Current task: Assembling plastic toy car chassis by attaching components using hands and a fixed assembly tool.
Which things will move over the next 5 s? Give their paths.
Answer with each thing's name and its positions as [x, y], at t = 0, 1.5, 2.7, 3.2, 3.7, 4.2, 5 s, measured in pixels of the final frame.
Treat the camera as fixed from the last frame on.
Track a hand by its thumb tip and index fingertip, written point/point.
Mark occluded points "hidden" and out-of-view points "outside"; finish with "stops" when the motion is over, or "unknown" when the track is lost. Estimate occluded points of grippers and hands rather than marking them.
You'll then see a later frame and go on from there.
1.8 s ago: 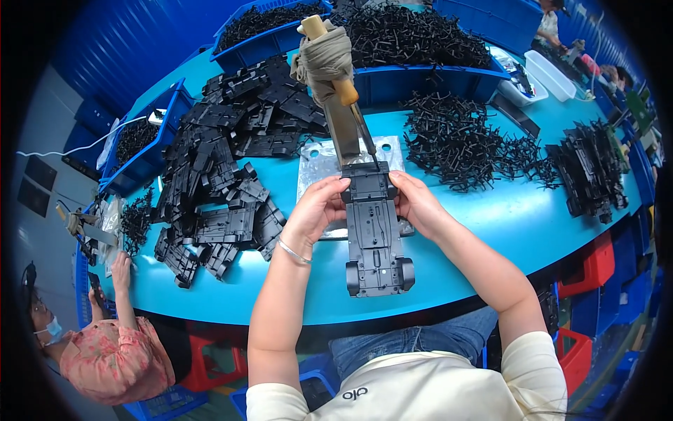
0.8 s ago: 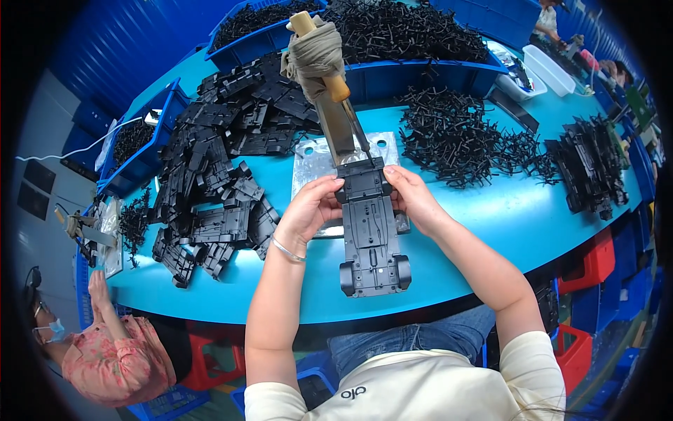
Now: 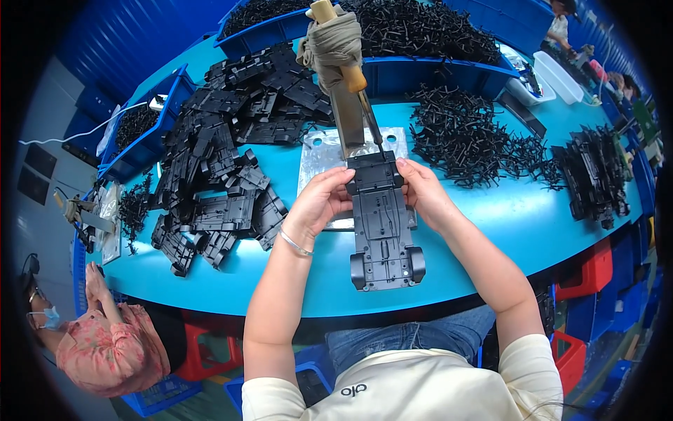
black plastic toy car chassis: [381, 221] [384, 192] [372, 184] [370, 179] [370, 179] [368, 178] [363, 170]
left hand: [350, 170]/[356, 172] [365, 143]/[374, 145] [365, 148]/[373, 150] [361, 158]/[368, 148] [360, 158]/[366, 149] [360, 158]/[366, 149] [348, 153]/[337, 163]
right hand: [402, 158]/[387, 172] [420, 139]/[408, 153] [420, 143]/[403, 151] [416, 145]/[400, 151] [416, 145]/[400, 150] [415, 145]/[400, 149] [404, 153]/[397, 152]

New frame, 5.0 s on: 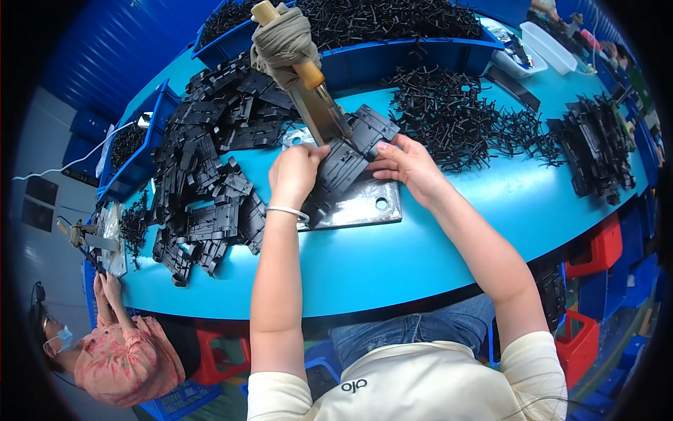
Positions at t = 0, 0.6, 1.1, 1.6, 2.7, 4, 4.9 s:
black plastic toy car chassis: [343, 165] [339, 163] [340, 161] [341, 161] [364, 199] [411, 277] [428, 275]
left hand: [326, 149]/[317, 160] [327, 145]/[313, 157] [325, 145]/[311, 158] [326, 146]/[312, 160] [360, 198]/[357, 183] [389, 313]/[433, 274] [419, 339]/[440, 269]
right hand: [382, 142]/[376, 142] [380, 141]/[379, 143] [384, 139]/[378, 143] [384, 138]/[377, 143] [400, 150]/[403, 161] [441, 244]/[451, 238] [454, 269]/[455, 261]

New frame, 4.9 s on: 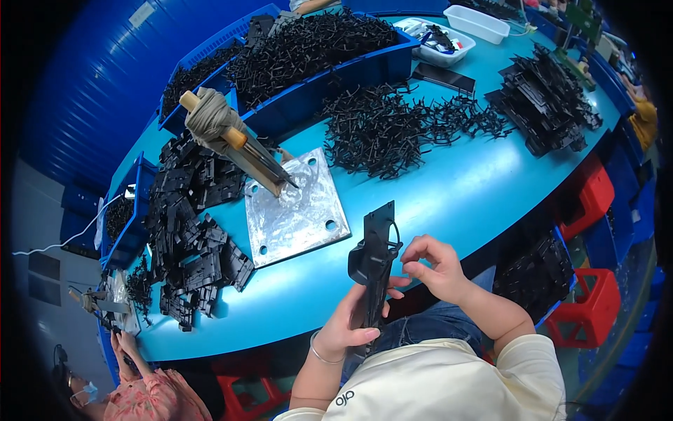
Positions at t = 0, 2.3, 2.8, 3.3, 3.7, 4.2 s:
black plastic toy car chassis: [200, 272] [198, 280] [195, 242] hidden hidden hidden
left hand: [377, 335]/[391, 268] [227, 240]/[203, 238] [199, 257]/[189, 246] [156, 305]/[151, 297] [227, 275]/[218, 269] [244, 238]/[227, 235]

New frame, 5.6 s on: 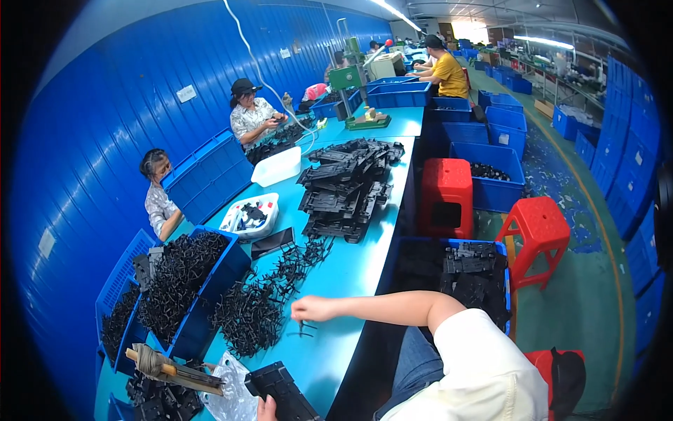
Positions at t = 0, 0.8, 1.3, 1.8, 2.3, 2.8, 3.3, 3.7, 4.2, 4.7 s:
black plastic toy car chassis: [286, 396] [286, 389] [264, 388] [313, 376] [293, 394] [296, 393] [296, 392] [296, 392] [295, 395] [294, 398]
small black branched plastic part: [302, 328] [285, 346] [315, 360] [308, 344] [294, 357] [287, 377] [287, 376] [288, 377] [287, 376] [280, 376]
left hand: [269, 397]/[271, 389] [265, 379]/[269, 371] [259, 393]/[245, 379] [330, 400]/[337, 394] [272, 380]/[269, 370] [270, 383]/[268, 371] [270, 383]/[270, 371] [271, 384]/[268, 370] [281, 384]/[269, 370] [273, 381]/[262, 375]
right hand: [292, 320]/[297, 321] [281, 335]/[283, 335] [307, 346]/[308, 352] [296, 326]/[299, 332] [288, 349]/[290, 350] [283, 361]/[290, 364] [283, 361]/[289, 364] [282, 362]/[289, 365] [282, 362]/[290, 364] [293, 375]/[294, 372]

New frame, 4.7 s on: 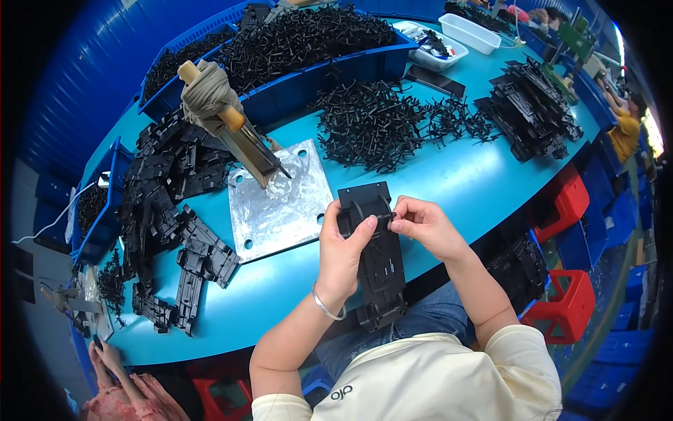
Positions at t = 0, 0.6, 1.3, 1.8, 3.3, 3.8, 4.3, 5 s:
black plastic toy car chassis: [376, 256] [374, 256] [374, 251] [363, 245] [359, 240] [334, 253] [328, 230] [324, 230]
left hand: [374, 218]/[357, 200] [370, 215]/[358, 202] [370, 217]/[354, 200] [350, 222]/[325, 193] [307, 218]/[326, 197] [292, 219]/[308, 208] [286, 191]/[305, 189] [282, 190]/[302, 188]
right hand: [393, 227]/[394, 224] [387, 227]/[390, 218] [374, 230]/[376, 191] [363, 233]/[366, 186] [365, 202]/[351, 180] [337, 210]/[326, 204] [325, 175]/[329, 187] unknown

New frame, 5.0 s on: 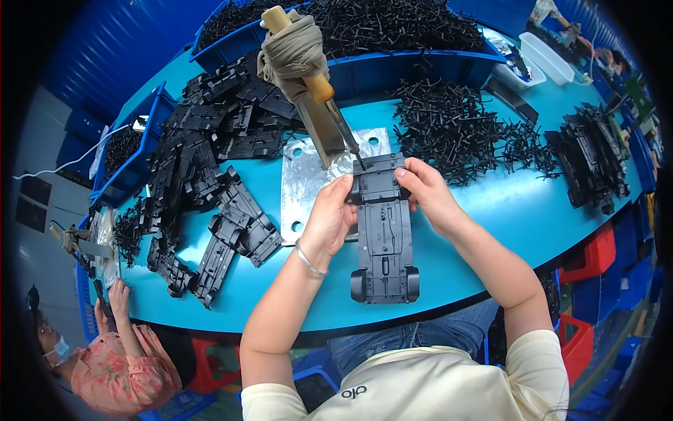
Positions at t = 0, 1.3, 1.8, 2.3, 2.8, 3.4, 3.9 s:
black plastic toy car chassis: [383, 228] [384, 228] [383, 227] [384, 226] [355, 229] stops
left hand: [348, 175]/[368, 178] [346, 172]/[366, 176] [346, 176]/[365, 179] [347, 174]/[365, 177] [328, 175]/[347, 181] [321, 172]/[341, 179] [320, 172]/[340, 180]

